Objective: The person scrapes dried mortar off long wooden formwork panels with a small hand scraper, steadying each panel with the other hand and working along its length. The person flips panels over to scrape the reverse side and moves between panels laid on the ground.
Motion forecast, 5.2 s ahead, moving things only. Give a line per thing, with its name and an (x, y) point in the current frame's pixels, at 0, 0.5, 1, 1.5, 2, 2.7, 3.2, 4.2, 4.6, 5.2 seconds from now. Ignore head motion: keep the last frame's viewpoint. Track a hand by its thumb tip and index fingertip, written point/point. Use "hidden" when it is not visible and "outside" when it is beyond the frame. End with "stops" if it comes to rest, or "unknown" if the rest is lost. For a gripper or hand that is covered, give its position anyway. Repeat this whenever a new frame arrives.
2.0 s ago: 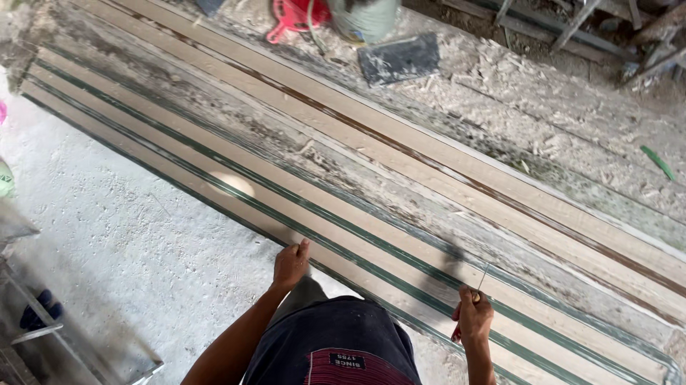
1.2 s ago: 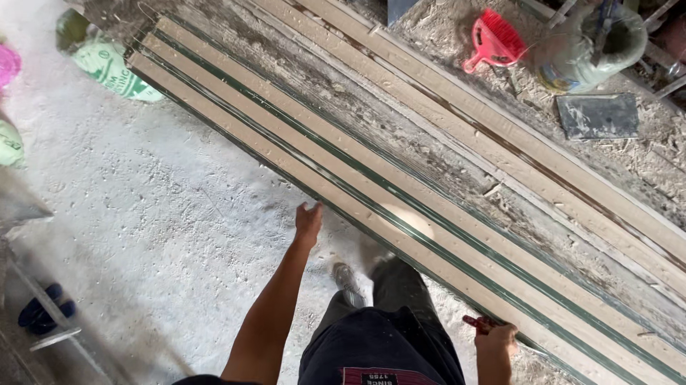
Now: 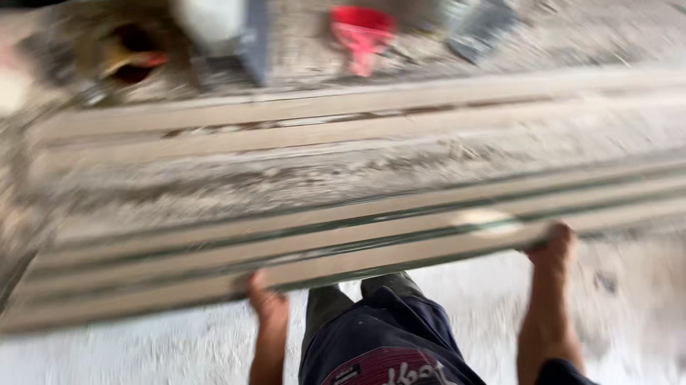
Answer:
long green three-channel mould panel: (375, 233) (444, 254) (434, 229) (371, 227) (352, 219) (288, 202) stops
small red-handled metal scraper: (539, 242) (521, 292) (542, 254) (500, 213) (378, 206) (243, 197) (354, 214) (331, 212) (173, 232) (119, 237)
left hand: (256, 270)/(258, 266) (245, 267)/(248, 266) (262, 264)/(266, 266) (273, 257)/(288, 267) (279, 262)/(281, 278) (271, 239)/(223, 245) (276, 236)/(224, 240) (245, 238)/(187, 245) (241, 236)/(183, 246) (243, 235)/(189, 243)
right hand: (568, 212)/(550, 206) (512, 271)/(507, 275) (542, 235)/(532, 248) (489, 219)/(501, 204) (402, 210)/(378, 202) (254, 201)/(238, 195) (375, 219)/(349, 215) (338, 218)/(319, 207) (181, 237)/(169, 230) (120, 242)/(108, 236)

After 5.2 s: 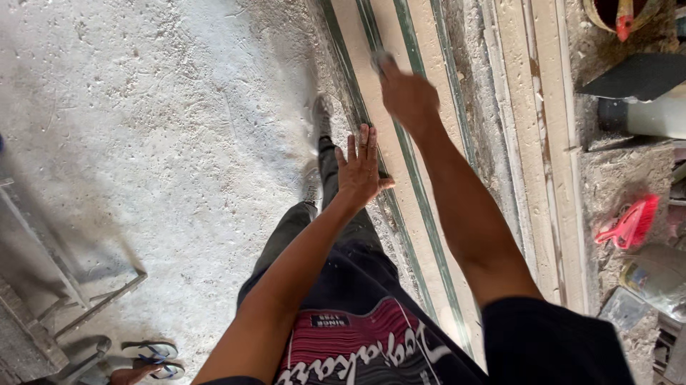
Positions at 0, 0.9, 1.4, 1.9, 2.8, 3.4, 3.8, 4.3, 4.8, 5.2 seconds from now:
small red-handled metal scraper: (384, 65) (389, 97) (364, 35) outside (396, 113) (429, 236) (432, 164) (427, 85) (430, 120) (416, 55)
left hand: (394, 183)/(372, 127) (336, 47)/(336, 29) (328, 16)/outside outside (305, 47)/(291, 53) (383, 162)/(381, 102) (380, 159)/(372, 93) (388, 159)/(372, 96) (392, 155)/(375, 96) (393, 164)/(375, 105)
right hand: (380, 71)/(381, 48) (383, 102)/(388, 77) (353, 37)/(360, 17) (346, 16)/outside (390, 123)/(392, 105) (424, 252)/(429, 233) (428, 182)/(431, 165) (419, 95)/(421, 76) (427, 135)/(429, 118) (407, 62)/(412, 40)

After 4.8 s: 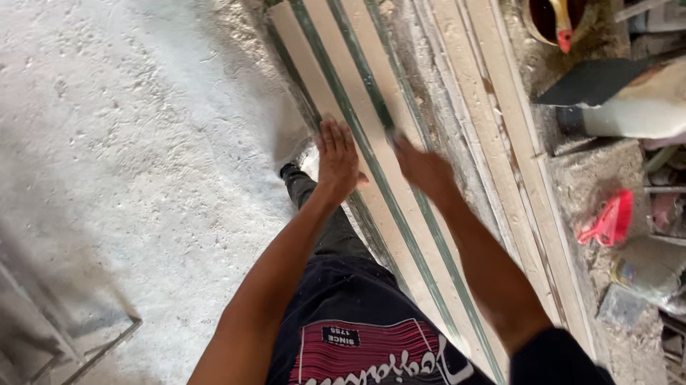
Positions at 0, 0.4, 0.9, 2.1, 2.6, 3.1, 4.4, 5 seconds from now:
small red-handled metal scraper: (398, 140) (374, 83) (356, 51) (338, 9) (432, 217) (413, 129) (378, 19) (383, 32)
left hand: (369, 176)/(344, 123) (370, 185)/(345, 131) (375, 195)/(350, 144) (368, 197)/(344, 147) (364, 193)/(341, 141) (362, 190)/(335, 134) (370, 191)/(344, 141) (371, 206)/(351, 155)
right hand: (396, 155)/(397, 139) (366, 91)/(369, 70) (347, 53)/(353, 39) (330, 22)/(336, 15) (429, 230)/(433, 215) (415, 139)/(413, 128) (371, 20)/(376, 11) (380, 41)/(382, 29)

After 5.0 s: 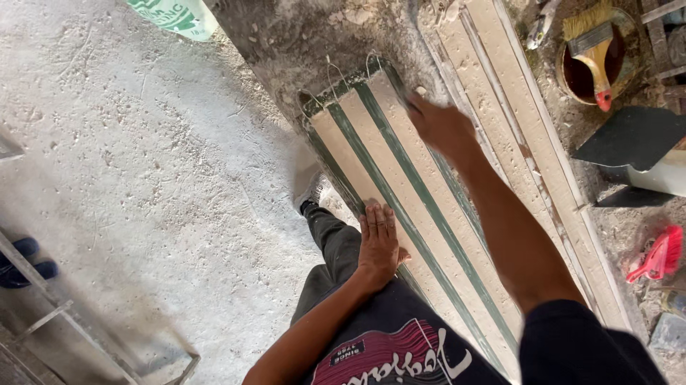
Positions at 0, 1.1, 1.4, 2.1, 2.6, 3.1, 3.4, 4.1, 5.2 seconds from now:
small red-handled metal scraper: (412, 102) outside outside (442, 358) (443, 354) outside outside outside outside
left hand: (410, 256)/(386, 210) (371, 251)/(355, 196) (353, 248)/(349, 212) (432, 332)/(425, 322) (436, 333)/(432, 324) (452, 352)/(450, 340) (480, 381)/(480, 371) (458, 350)/(445, 340) (430, 330)/(444, 298)
right hand: (410, 113)/(409, 96) outside outside (436, 378)/(443, 366) (441, 377)/(448, 364) outside outside outside outside

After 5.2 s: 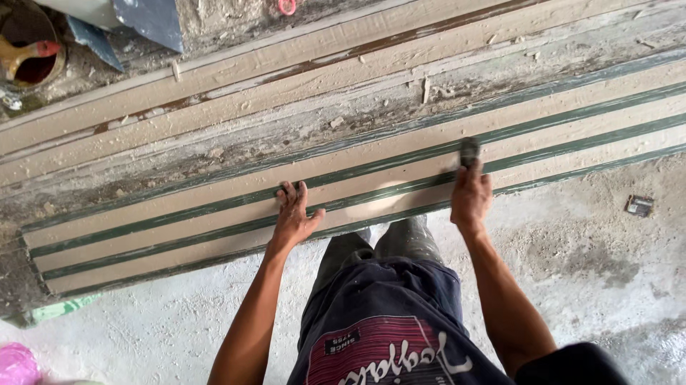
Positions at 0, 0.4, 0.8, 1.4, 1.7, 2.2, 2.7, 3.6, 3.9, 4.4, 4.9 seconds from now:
long brown two-channel mould panel: (343, 56) (343, 56) (343, 56) (343, 56) (343, 56) (343, 56) (343, 56) (343, 56) (343, 56) (343, 56) (475, 15)
small red-handled metal scraper: (469, 156) (440, 163) (368, 184) (548, 169) (533, 67) outside outside outside outside outside outside
left hand: (324, 210)/(301, 181) (323, 213)/(301, 180) (315, 206)/(300, 180) (365, 173)/(355, 181) (456, 154)/(441, 167) (555, 129)/(534, 129) (578, 43)/(557, 54) (578, 1)/(517, 31) outside/(521, 24) (592, 6)/(518, 29) outside/(513, 45)
right hand: (447, 165)/(446, 162) (417, 180)/(423, 162) (368, 200)/(374, 200) (532, 179)/(545, 165) (536, 101)/(539, 78) outside outside outside outside outside outside

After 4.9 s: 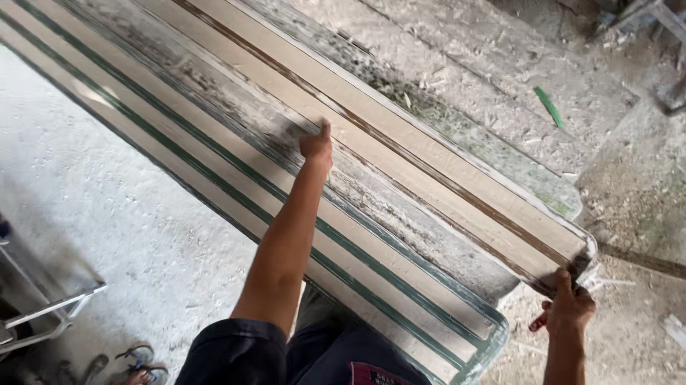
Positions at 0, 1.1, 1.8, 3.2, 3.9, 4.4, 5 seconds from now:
long brown two-channel mould panel: (338, 107) (333, 145) (415, 181) stops
small red-handled metal scraper: (560, 294) (573, 330) (583, 279) (556, 320) (588, 270) (582, 248) (542, 213)
left hand: (332, 115)/(316, 139) (332, 160)/(335, 165) (472, 245)/(430, 196) (479, 254)/(431, 190) (487, 230)/(418, 189) (491, 222)/(423, 180) (499, 220)/(425, 179)
right hand: (561, 262)/(555, 279) (566, 320)/(590, 330) (573, 294)/(574, 282) (572, 323)/(548, 335) (585, 287)/(577, 264) (577, 253)/(566, 230) (537, 221)/(525, 199)

